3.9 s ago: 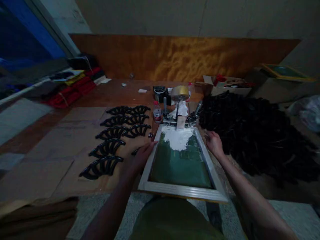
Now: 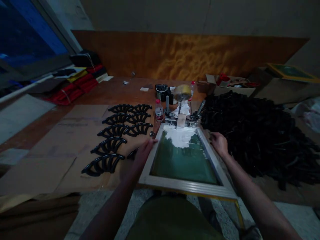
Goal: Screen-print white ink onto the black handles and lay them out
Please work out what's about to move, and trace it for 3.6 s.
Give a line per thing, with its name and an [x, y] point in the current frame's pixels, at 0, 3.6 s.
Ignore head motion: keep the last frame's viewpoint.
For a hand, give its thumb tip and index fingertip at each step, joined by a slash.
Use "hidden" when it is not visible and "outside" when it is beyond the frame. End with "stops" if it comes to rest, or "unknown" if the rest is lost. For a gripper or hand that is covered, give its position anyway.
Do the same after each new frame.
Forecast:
right hand: [208, 135]/[205, 134] [205, 141]/[203, 139]

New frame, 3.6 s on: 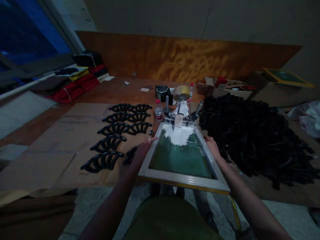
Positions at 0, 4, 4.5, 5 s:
green mesh printing screen frame: [180, 155] [185, 125] stops
bunch of curved black handles: [131, 155] [130, 140] stops
left hand: [151, 139]/[157, 139] [130, 147]/[132, 149] unknown
right hand: [202, 140]/[200, 139] [137, 146]/[140, 141] [166, 144]/[164, 141] [218, 150]/[217, 144]

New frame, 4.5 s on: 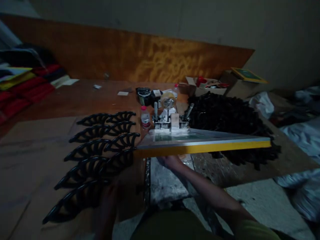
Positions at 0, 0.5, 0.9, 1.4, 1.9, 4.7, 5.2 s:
curved black handle: hidden hidden [209, 152] [191, 155] [183, 157] [130, 190] [152, 225]
curved black handle: hidden hidden hidden hidden hidden [214, 148] [178, 153]
right hand: [162, 155]/[159, 153] [212, 149]/[210, 143] [211, 155]/[207, 149] [188, 153]/[184, 150] [193, 145]/[190, 142] [219, 152]/[215, 146] [183, 155]/[179, 152]

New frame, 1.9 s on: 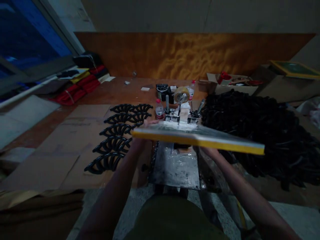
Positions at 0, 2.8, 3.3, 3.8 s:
green mesh printing screen frame: hidden [189, 125] [189, 125] [184, 152]
curved black handle: [182, 146] [136, 164] [133, 168] [133, 168]
curved black handle: hidden [224, 150] [182, 145] hidden
right hand: [198, 141]/[196, 137] [229, 155]/[226, 148] [187, 148]/[183, 145] [202, 141]/[200, 138]

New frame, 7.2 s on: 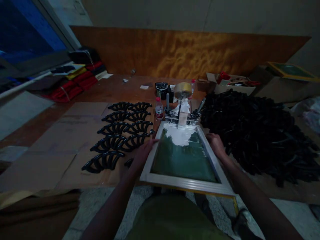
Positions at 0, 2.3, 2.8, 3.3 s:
green mesh printing screen frame: [183, 156] [196, 124] [196, 124] [184, 152]
curved black handle: hidden [221, 150] [192, 142] hidden
left hand: [153, 140]/[158, 140] [130, 166]/[132, 167] [136, 143]/[138, 150] [151, 138]/[158, 139]
right hand: [205, 136]/[202, 133] [221, 151]/[221, 150] [197, 146]/[195, 142] [207, 137]/[203, 133]

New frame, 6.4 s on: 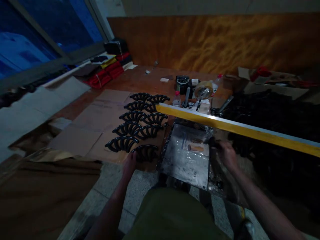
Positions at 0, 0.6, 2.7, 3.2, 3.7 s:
bunch of curved black handles: [146, 153] [146, 153] [146, 153] [127, 152] [129, 150]

